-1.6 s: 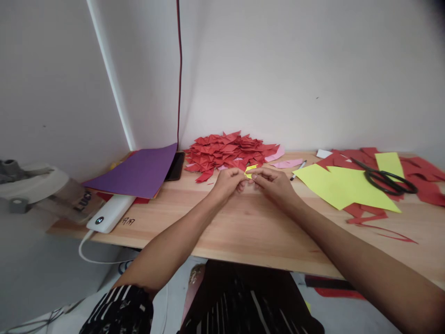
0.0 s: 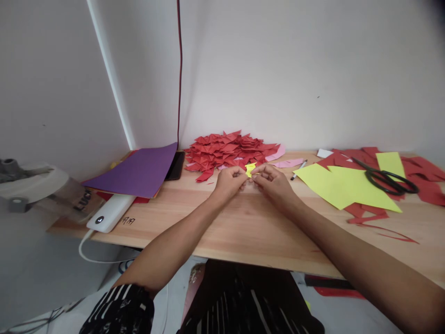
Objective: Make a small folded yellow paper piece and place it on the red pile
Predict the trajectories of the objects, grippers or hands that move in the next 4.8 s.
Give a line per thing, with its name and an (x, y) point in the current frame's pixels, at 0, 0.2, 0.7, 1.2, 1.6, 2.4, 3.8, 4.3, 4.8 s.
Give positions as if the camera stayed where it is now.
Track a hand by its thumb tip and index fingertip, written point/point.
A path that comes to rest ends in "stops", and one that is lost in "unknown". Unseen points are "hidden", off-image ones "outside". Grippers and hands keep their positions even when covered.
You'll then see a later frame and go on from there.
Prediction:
right hand: (252, 177)/(253, 174) (253, 177)/(254, 174) (251, 178)/(254, 175) (253, 178)/(255, 177) (253, 178)/(254, 178) (257, 168)/(255, 173) (252, 179)/(253, 187) (249, 182)/(254, 189) (248, 183)/(250, 189)

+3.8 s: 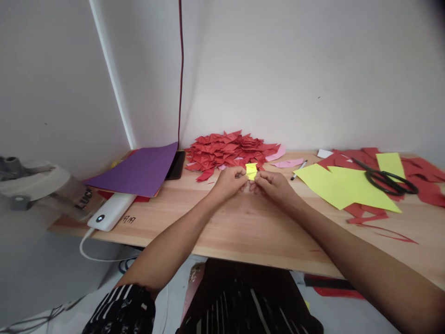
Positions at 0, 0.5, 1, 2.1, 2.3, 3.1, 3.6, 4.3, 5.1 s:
left hand: (247, 179)/(245, 183) (248, 180)/(247, 181) (249, 180)/(248, 181) (248, 179)/(247, 180) (248, 177)/(246, 179) (248, 176)/(246, 179) (244, 177)/(244, 177) (249, 178)/(245, 174) (235, 172)/(238, 167)
right hand: (252, 179)/(253, 186) (249, 181)/(254, 189) (248, 183)/(250, 189) (249, 183)/(248, 188) (249, 183)/(249, 188) (250, 182)/(249, 189) (250, 179)/(252, 183) (257, 172)/(257, 172) (261, 173)/(258, 169)

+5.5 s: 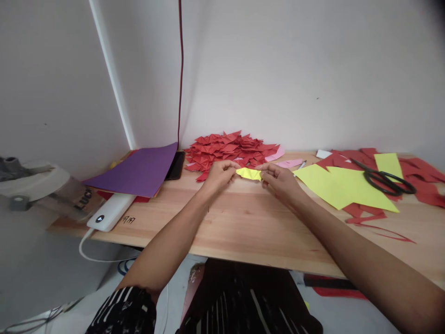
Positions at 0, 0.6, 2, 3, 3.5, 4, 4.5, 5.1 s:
small folded yellow paper: (249, 173) (240, 173) (242, 172) (250, 174) (249, 176) (247, 186) (247, 187) (244, 187)
white pen with black ends: (300, 168) (300, 168) (300, 168) (300, 168) (300, 168) (300, 168) (300, 168) (293, 174)
left hand: (237, 170)/(242, 169) (245, 175)/(241, 171) (244, 174)/(242, 169) (238, 175)/(237, 173) (234, 175)/(234, 175) (229, 184)/(231, 186) (230, 187)/(226, 190) (229, 173)/(225, 178)
right hand: (260, 174)/(256, 171) (252, 178)/(251, 171) (256, 178)/(257, 174) (269, 174)/(267, 170) (270, 176)/(267, 172) (269, 183)/(264, 182) (268, 185)/(264, 184) (286, 169)/(281, 170)

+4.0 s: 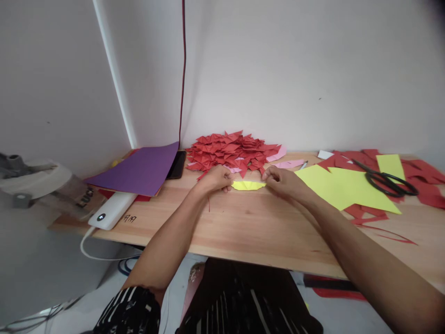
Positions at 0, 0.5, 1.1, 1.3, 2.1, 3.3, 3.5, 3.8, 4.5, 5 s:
white pen with black ends: (303, 167) (303, 167) (296, 173) (294, 175) (263, 162) (279, 168) (277, 168) (275, 170) (257, 174) (256, 176)
left hand: (230, 184)/(232, 185) (231, 186)/(227, 190) (230, 172)/(226, 178) (233, 172)/(232, 176) (253, 170)/(257, 174) (239, 185)/(242, 181) (240, 187)/(243, 182) (239, 188)/(245, 185) stops
right hand: (270, 183)/(265, 182) (269, 185)/(265, 184) (287, 169)/(282, 170) (299, 173)/(291, 171) (271, 151)/(278, 152) (264, 167)/(264, 172) (263, 167)/(260, 171) (264, 170)/(260, 172) (251, 179)/(253, 185) (250, 185)/(252, 188)

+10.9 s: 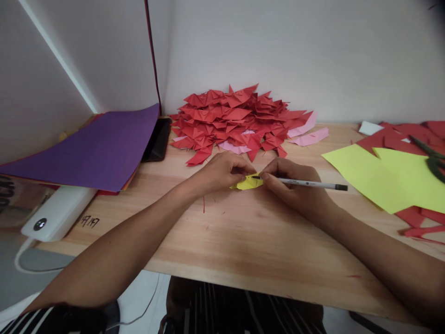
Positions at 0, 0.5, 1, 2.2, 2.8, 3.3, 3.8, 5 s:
small folded yellow paper: (249, 183) (249, 183) (249, 183) (249, 182) (255, 177) (255, 173) (260, 159) (197, 101)
white pen with black ends: (300, 182) (301, 182) (299, 183) (299, 183) (320, 179) (298, 178) (314, 173) (226, 100)
left hand: (242, 178)/(256, 178) (242, 178)/(256, 178) (242, 178)/(256, 179) (242, 177)/(256, 178) (242, 175)/(258, 173) (244, 169)/(259, 166) (236, 154)/(243, 150) (235, 160)/(247, 159)
right hand: (265, 176)/(266, 182) (265, 176)/(267, 182) (265, 177)/(266, 182) (264, 176)/(266, 182) (286, 157)/(277, 156) (271, 164)/(274, 164) (287, 153)/(286, 153) (216, 92)/(214, 96)

